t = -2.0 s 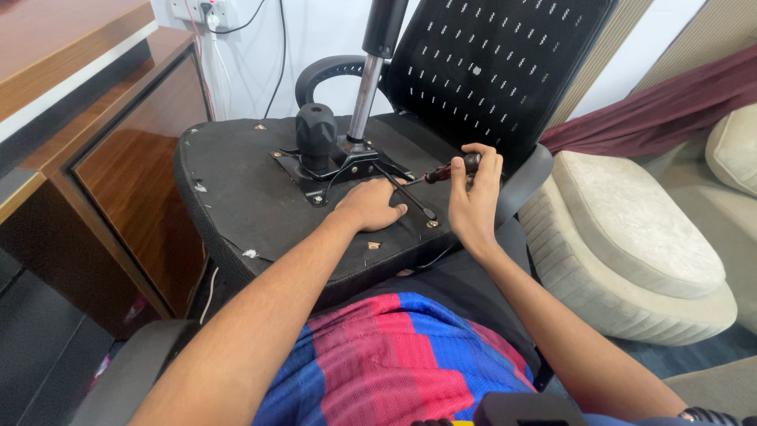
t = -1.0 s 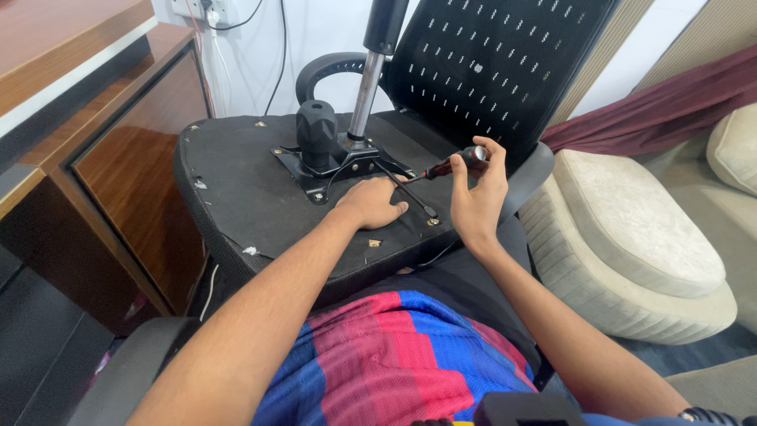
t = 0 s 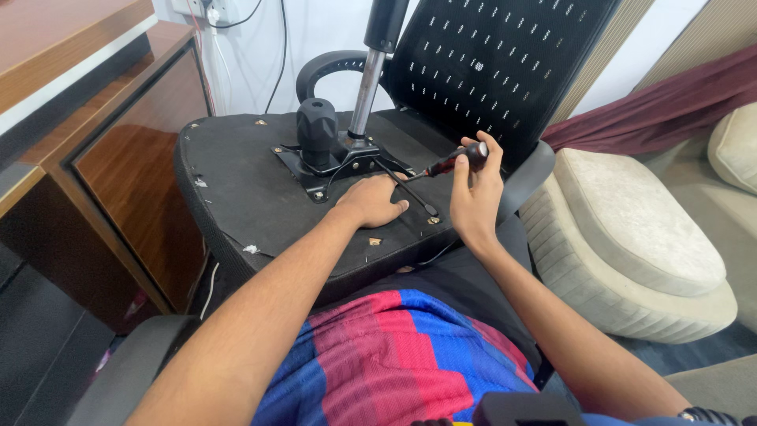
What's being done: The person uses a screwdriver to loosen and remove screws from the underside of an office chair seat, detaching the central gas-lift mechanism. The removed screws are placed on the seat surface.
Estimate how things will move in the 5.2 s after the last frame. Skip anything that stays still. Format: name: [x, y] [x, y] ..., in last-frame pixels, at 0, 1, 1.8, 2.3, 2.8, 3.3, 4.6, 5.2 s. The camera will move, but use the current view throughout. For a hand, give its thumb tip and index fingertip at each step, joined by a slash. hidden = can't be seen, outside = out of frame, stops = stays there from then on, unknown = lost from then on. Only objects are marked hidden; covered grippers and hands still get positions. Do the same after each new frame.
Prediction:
right hand: [463, 155]/[478, 134] [464, 155]/[473, 151] [465, 153]/[472, 149] [470, 154]/[487, 136] [460, 153]/[476, 141] [462, 155]/[473, 148] [465, 156]/[483, 133] [458, 154]/[475, 141]

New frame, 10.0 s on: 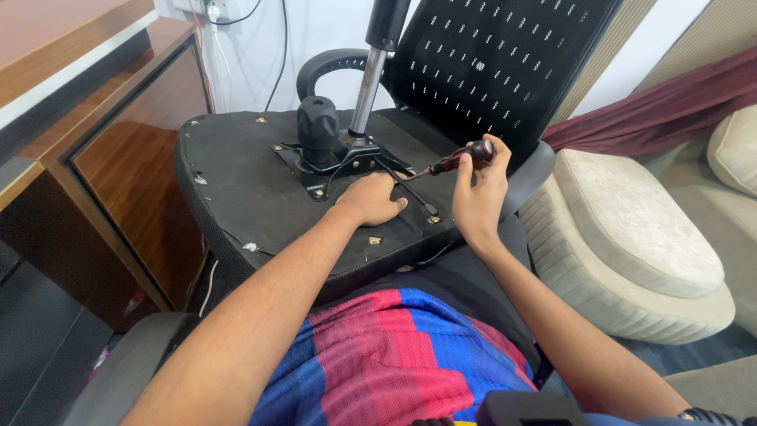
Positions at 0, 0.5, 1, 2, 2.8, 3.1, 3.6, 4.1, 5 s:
red and black screwdriver: [447, 164] [447, 170] [448, 168] [458, 158] [458, 160] [461, 155] [426, 157] [405, 174] [467, 207]
black chair seat with gas-lift mechanism: [325, 192] [325, 192] [325, 192] [325, 192] [337, 199] [343, 200] [345, 198] [349, 198] [356, 203]
left hand: [404, 203]/[404, 177] [403, 203]/[404, 178] [405, 203]/[405, 179] [379, 157]/[373, 154] [353, 150]/[325, 136] [360, 155]/[327, 139] [359, 154]/[316, 134] [335, 185]/[305, 149] [224, 168]/[208, 189]
right hand: [466, 154]/[485, 136] [464, 153]/[473, 145] [466, 158]/[479, 139] [476, 153]/[501, 149] [477, 149]/[501, 145] [479, 144]/[505, 139] [436, 144]/[463, 129] [412, 164]/[440, 145] [447, 165]/[460, 157]

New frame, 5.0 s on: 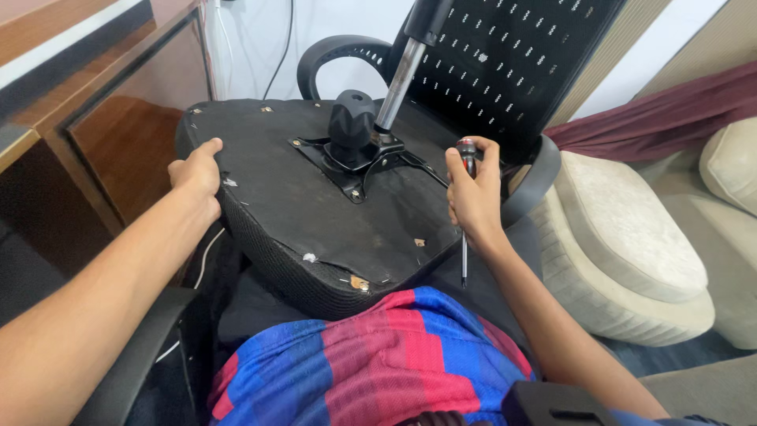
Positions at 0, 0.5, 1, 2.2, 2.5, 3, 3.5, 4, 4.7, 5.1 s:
red and black screwdriver: [466, 195] [439, 198] [441, 168] [453, 176] [459, 172] [475, 166] [479, 166] [457, 161] [443, 163] [478, 159]
black chair seat with gas-lift mechanism: [352, 185] [360, 183] [365, 185] [367, 188] [371, 190] [381, 192] [387, 189] [394, 179] stops
left hand: [217, 140]/[199, 160] [234, 145]/[204, 170] [247, 152]/[199, 183] [386, 145]/[344, 124] [396, 148]/[356, 143] [415, 158]/[372, 156] [417, 173]/[385, 143] [377, 157]/[371, 142] [384, 148]/[383, 148] [393, 151]/[385, 152]
right hand: [449, 150]/[463, 143] [409, 203]/[436, 209] [414, 159]/[438, 152] [441, 168]/[453, 171] [446, 164]/[458, 170] [455, 153]/[468, 160] [460, 153]/[480, 147] [434, 147]/[452, 146] [414, 156]/[448, 127] [465, 141]/[479, 134]

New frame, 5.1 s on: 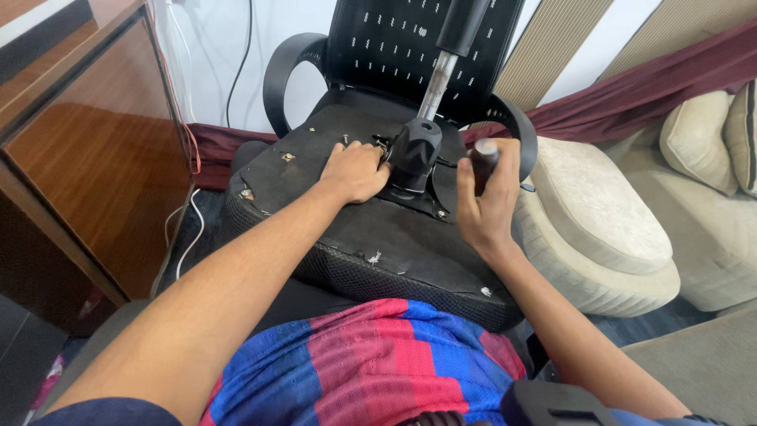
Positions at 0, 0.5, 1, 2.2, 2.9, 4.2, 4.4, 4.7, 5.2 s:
red and black screwdriver: [480, 175] [530, 176] [521, 183] [510, 179] [502, 169] [504, 159] [501, 159] stops
left hand: [384, 165]/[375, 165] [413, 197]/[387, 155] [417, 180]/[391, 187] [446, 212]/[442, 205] [448, 218]/[439, 207] [445, 218]/[439, 209] stops
right hand: [466, 159]/[479, 150] [556, 161]/[558, 159] [550, 166]/[543, 166] [530, 168]/[533, 160] [491, 161]/[516, 145] [483, 165]/[491, 153] [478, 166]/[488, 153] stops

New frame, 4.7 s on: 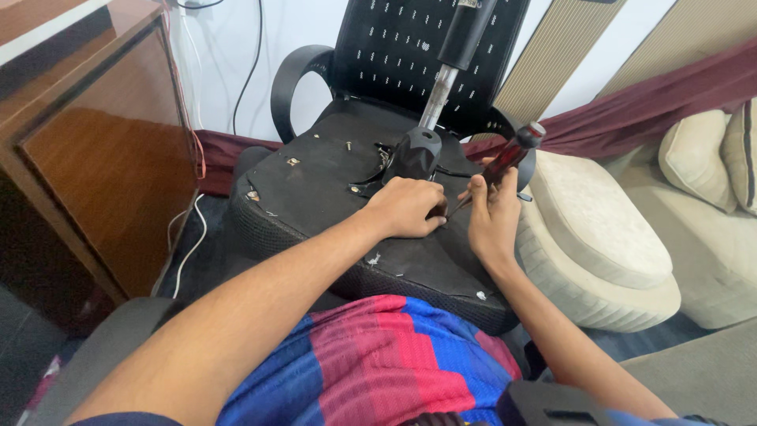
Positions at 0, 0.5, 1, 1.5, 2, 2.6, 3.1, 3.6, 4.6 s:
red and black screwdriver: [497, 169] [494, 170] [480, 164] [473, 160] [474, 157] [495, 159] [494, 159] [492, 162] [478, 159]
right hand: [476, 175]/[486, 163] [478, 174]/[483, 161] [452, 188]/[462, 186] [451, 188]/[453, 185] [452, 188]/[452, 180] [468, 179]/[471, 176] [467, 180]/[470, 176] [463, 181]/[466, 180] [453, 188]/[458, 184]

